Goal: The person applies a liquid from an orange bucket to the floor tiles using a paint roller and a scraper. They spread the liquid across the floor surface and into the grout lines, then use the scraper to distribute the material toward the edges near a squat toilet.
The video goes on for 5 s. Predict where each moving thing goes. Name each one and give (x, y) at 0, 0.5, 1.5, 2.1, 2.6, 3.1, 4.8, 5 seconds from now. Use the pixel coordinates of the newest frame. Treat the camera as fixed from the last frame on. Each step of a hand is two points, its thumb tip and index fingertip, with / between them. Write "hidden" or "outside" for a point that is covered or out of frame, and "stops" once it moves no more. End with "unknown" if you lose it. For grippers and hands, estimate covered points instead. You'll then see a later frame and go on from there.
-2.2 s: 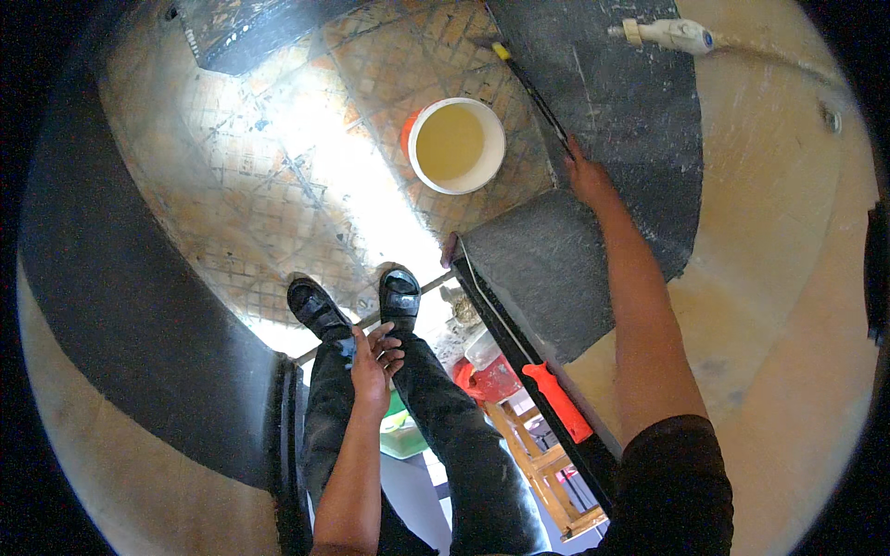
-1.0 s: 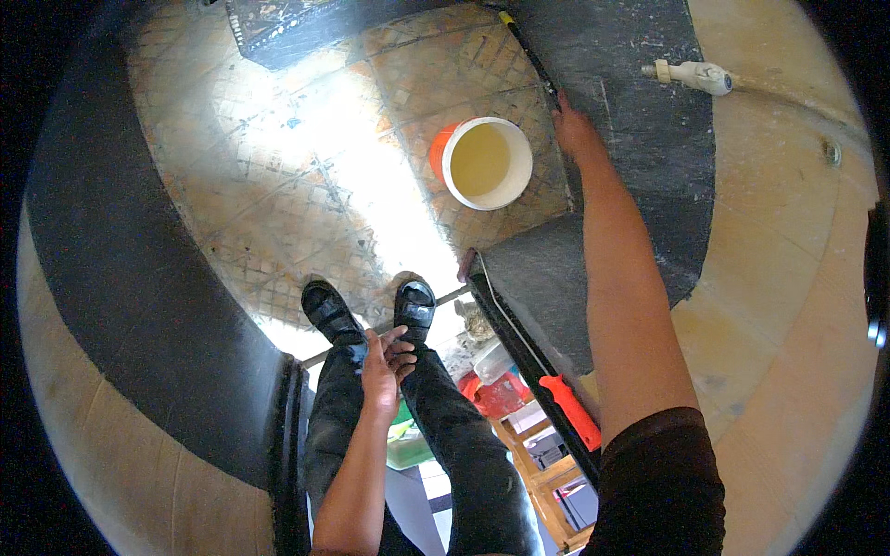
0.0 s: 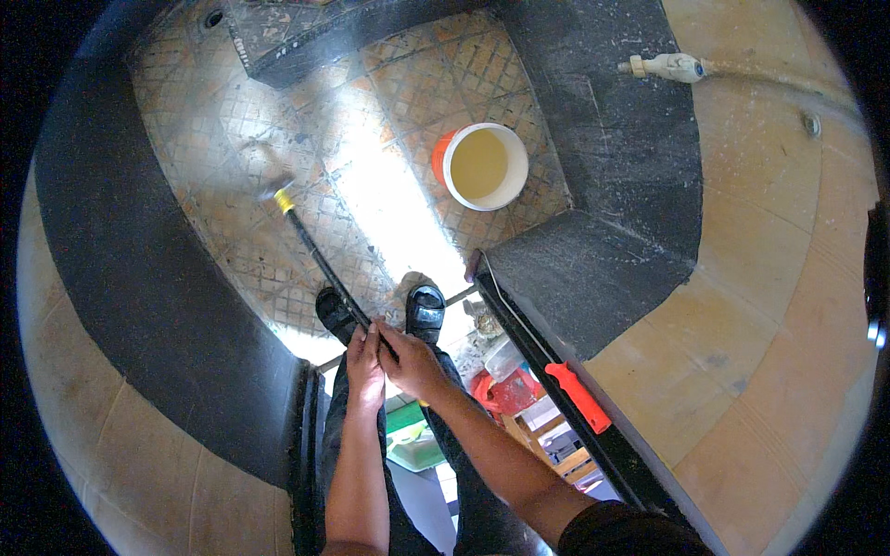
black and yellow long-handled scraper: (338, 286) (329, 293) (324, 294) (320, 304) (332, 301) (332, 300) (351, 412) (365, 416)
paint roller with red-orange handle: (559, 373) (559, 373) (545, 375) (539, 361) (472, 303) stops
left hand: (369, 330)/(378, 324) (367, 327)/(370, 326) (345, 332)/(359, 328) (344, 339)/(356, 336) (350, 334)/(364, 332) (348, 336)/(363, 335) (384, 458)/(393, 450) (394, 464)/(403, 456)
right hand: (381, 343)/(377, 318) (489, 189)/(499, 198) (542, 377)/(554, 369) (547, 366)/(561, 348) (471, 199)/(465, 211) (485, 187)/(479, 186) (505, 186)/(494, 183) (508, 207)/(503, 196)

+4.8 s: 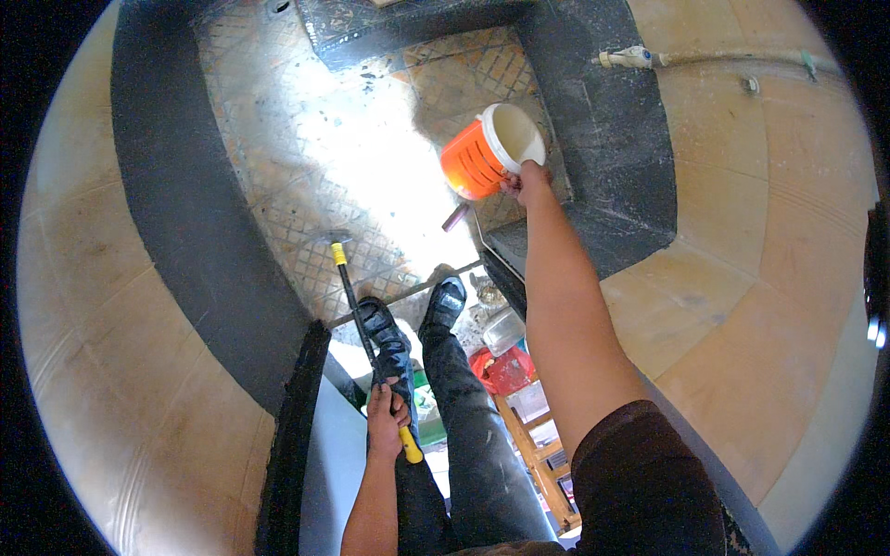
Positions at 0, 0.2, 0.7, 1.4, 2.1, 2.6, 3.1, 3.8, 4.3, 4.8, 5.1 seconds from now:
black and yellow long-handled scraper: (363, 335) (377, 338) (365, 361) (370, 356) (345, 367) (340, 371) (332, 370) (344, 350) (354, 343) (370, 349) (389, 344)
orange bucket with white interior: (492, 150) (517, 156) (499, 179) (505, 165) (418, 234) (456, 233) (414, 282) (415, 205) (458, 179) (524, 126) (542, 157)
left hand: (385, 387)/(394, 383) (395, 392)/(404, 388) (381, 409)/(389, 406) (381, 405)/(391, 402) (369, 413)/(385, 416) (364, 413)/(379, 421) (358, 413)/(374, 421) (371, 406)/(386, 409) (379, 405)/(393, 412) (394, 406)/(406, 413) (410, 405)/(422, 413)
right hand: (523, 166)/(514, 164) (524, 182)/(520, 175) (539, 198)/(533, 196) (517, 177)/(529, 170) (433, 247)/(460, 224) (484, 243)/(509, 214) (445, 272)/(460, 255) (431, 162)/(436, 159) (484, 199)/(495, 192) (537, 144)/(530, 142) (556, 175)/(552, 174)

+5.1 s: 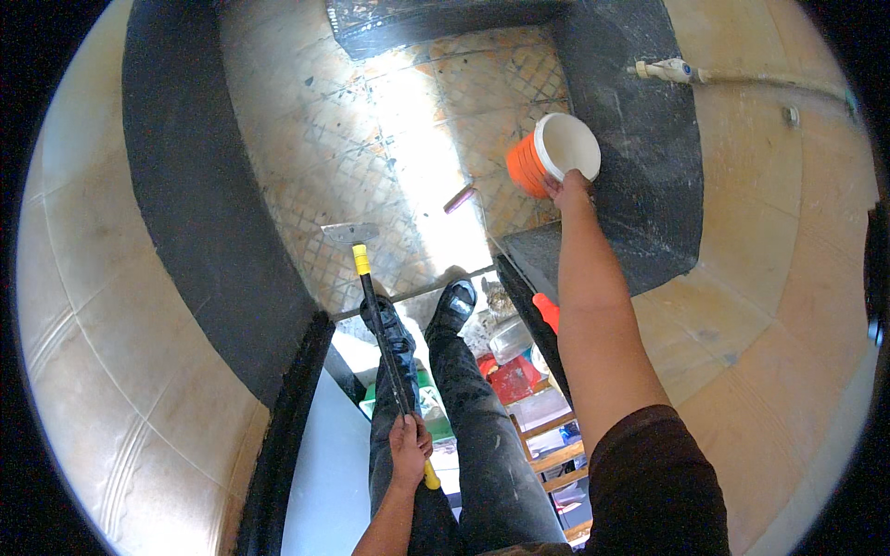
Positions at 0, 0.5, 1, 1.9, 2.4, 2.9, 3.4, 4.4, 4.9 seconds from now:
black and yellow long-handled scraper: (387, 354) (398, 350) (398, 338) (342, 356) (341, 359) (348, 358) (344, 365) (354, 355) (338, 363)
orange bucket with white interior: (553, 156) (574, 179) (558, 188) stops
paint roller with red-orange handle: (541, 302) (541, 302) (541, 302) (514, 184) (425, 163) (500, 129) (420, 258) (318, 116) (445, 367)
left hand: (407, 417)/(420, 425) (415, 417)/(427, 421) (419, 407)/(433, 418) (362, 418)/(375, 422) (358, 414)/(372, 423) (364, 412)/(377, 426) (358, 419)/(375, 431) (374, 415)/(391, 423) (364, 418)/(382, 424)
right hand: (568, 174)/(564, 172) (574, 199)/(565, 194) (510, 242)/(516, 236) (518, 201)/(528, 179) (404, 188)/(412, 186) (503, 137)/(510, 140) (434, 267)/(443, 248) (331, 134)/(346, 117) (458, 380)/(463, 350)

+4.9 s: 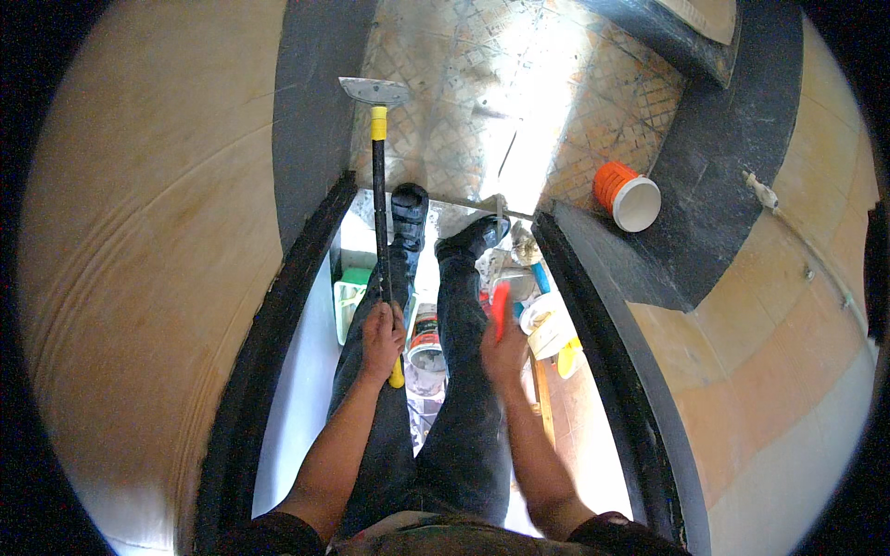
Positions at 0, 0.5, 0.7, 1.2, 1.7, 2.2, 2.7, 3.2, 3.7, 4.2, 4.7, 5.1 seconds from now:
black and yellow long-handled scraper: (381, 239) (379, 236) (370, 235) (396, 222) (400, 227) (397, 222) (391, 222) (378, 225) (387, 218) (389, 222) (390, 216) (377, 229)
paint roller with red-orange handle: (501, 292) (438, 318) (446, 242) outside (487, 294) outside (530, 219) (452, 73) (551, 73) (570, 181) outside (440, 262)
left hand: (385, 306)/(398, 319) (384, 297)/(398, 309) (378, 296)/(392, 307) (394, 283)/(405, 293) (397, 282)/(407, 294) (393, 281)/(404, 295) (391, 278)/(404, 285) (386, 281)/(399, 292) (390, 275)/(403, 287) (392, 278)/(405, 290) (395, 278)/(405, 285) (389, 291)/(401, 297)
right hand: (495, 307)/(512, 283) (431, 335)/(450, 314) (434, 260)/(455, 240) outside/(554, 0) (483, 311)/(493, 289) outside (522, 248)/(530, 224) (436, 101)/(451, 79) (545, 94)/(559, 76) (568, 208)/(574, 188) (458, 28)/(471, 14) (431, 287)/(440, 258)

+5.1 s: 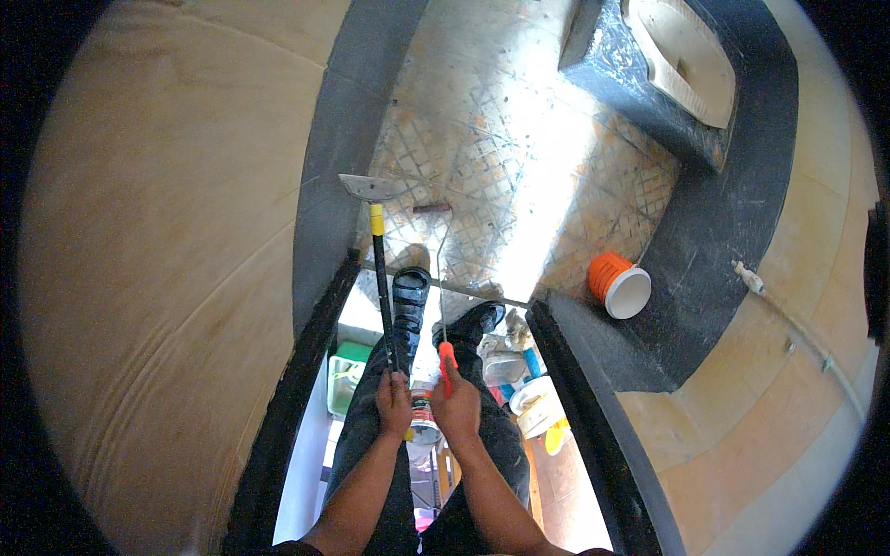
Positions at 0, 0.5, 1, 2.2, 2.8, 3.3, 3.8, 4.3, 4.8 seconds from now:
black and yellow long-handled scraper: (385, 313) (392, 302) (431, 317) (408, 315) (394, 372) (396, 370) stops
paint roller with red-orange handle: (445, 350) (518, 32) (449, 346) (515, 104) (498, 254) (558, 112) (482, 238) (577, 115) (540, 346)
left hand: (394, 375)/(404, 381) (394, 372)/(404, 377) (406, 399)/(414, 408) (392, 404)/(405, 417) (399, 419)/(412, 431) (396, 414)/(410, 427) (392, 412)/(408, 425) (390, 408)/(406, 422) (392, 405)/(407, 417)
right hand: (440, 377)/(449, 349) (495, 54)/(499, 58) (447, 372)/(456, 353) (509, 125)/(520, 111) (498, 273)/(510, 249) (557, 129)/(560, 128) (471, 263)/(487, 236) (574, 140)/(579, 126) (533, 371)/(542, 349)

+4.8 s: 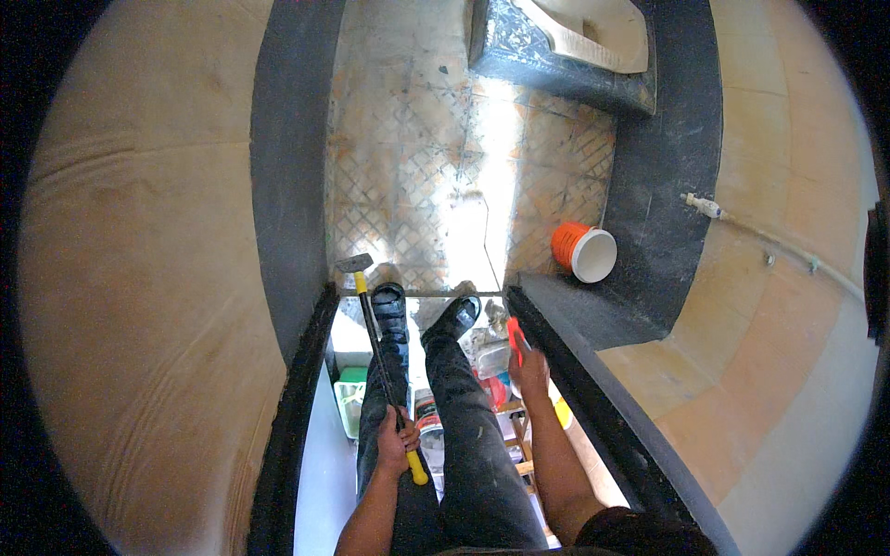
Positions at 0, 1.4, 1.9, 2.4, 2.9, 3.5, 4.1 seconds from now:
black and yellow long-handled scraper: (382, 370) (384, 364) (385, 364) (382, 364) (381, 369) (379, 371) (376, 351)
paint roller with red-orange handle: (513, 325) (526, 193) (542, 175) (537, 295) (483, 132) (478, 383) (440, 88)
right hand: (512, 350)/(515, 327) (518, 221)/(534, 201) (528, 196)/(537, 191) (533, 321)/(545, 298) (489, 155)/(493, 144) (479, 406)/(486, 380) (426, 107)/(436, 95)

